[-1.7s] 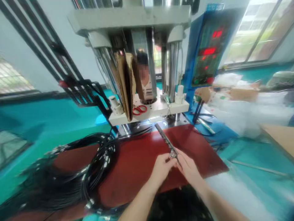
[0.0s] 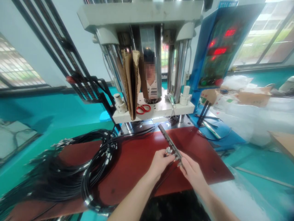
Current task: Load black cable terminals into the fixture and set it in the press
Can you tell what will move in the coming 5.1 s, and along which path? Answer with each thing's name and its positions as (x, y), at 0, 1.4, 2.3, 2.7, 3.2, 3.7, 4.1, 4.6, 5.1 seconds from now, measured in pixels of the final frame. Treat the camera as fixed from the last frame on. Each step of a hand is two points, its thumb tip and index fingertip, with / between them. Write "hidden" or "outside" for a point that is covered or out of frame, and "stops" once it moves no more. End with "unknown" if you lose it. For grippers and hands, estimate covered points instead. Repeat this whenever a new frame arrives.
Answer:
bunch of black cables with terminals: (161, 175) (157, 173) (153, 172) (152, 172) (150, 172) (154, 172) (155, 171) (152, 172) (150, 171)
left hand: (177, 155)/(173, 158) (173, 150)/(165, 155) unknown

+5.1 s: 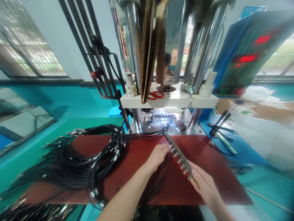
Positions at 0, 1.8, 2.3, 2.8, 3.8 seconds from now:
bunch of black cables with terminals: (159, 178) hidden hidden hidden (174, 170)
metal fixture bar: (165, 115) hidden hidden (170, 118) (215, 159)
bunch of black cables with terminals: (151, 134) (162, 129) (162, 130) (175, 139) (217, 205)
left hand: (171, 146)/(167, 154) (160, 138)/(159, 137) (160, 138)/(159, 137) (178, 152)/(177, 152) (211, 198)/(206, 203)

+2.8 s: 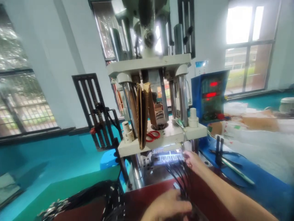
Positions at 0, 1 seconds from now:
metal fixture bar: (171, 158) (227, 200)
bunch of black cables with terminals: (182, 187) outside
left hand: (191, 204)/(191, 204) outside
right hand: (184, 149)/(183, 153) (247, 210)/(241, 205)

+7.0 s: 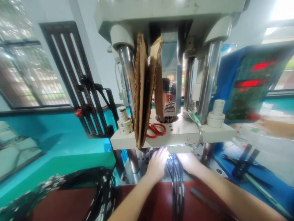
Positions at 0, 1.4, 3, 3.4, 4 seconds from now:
left hand: (160, 162)/(167, 152) (166, 153)/(164, 146) (157, 157)/(161, 148) (156, 157)/(159, 145) (152, 157)/(154, 145)
right hand: (180, 155)/(174, 153) (180, 149)/(174, 150) unknown

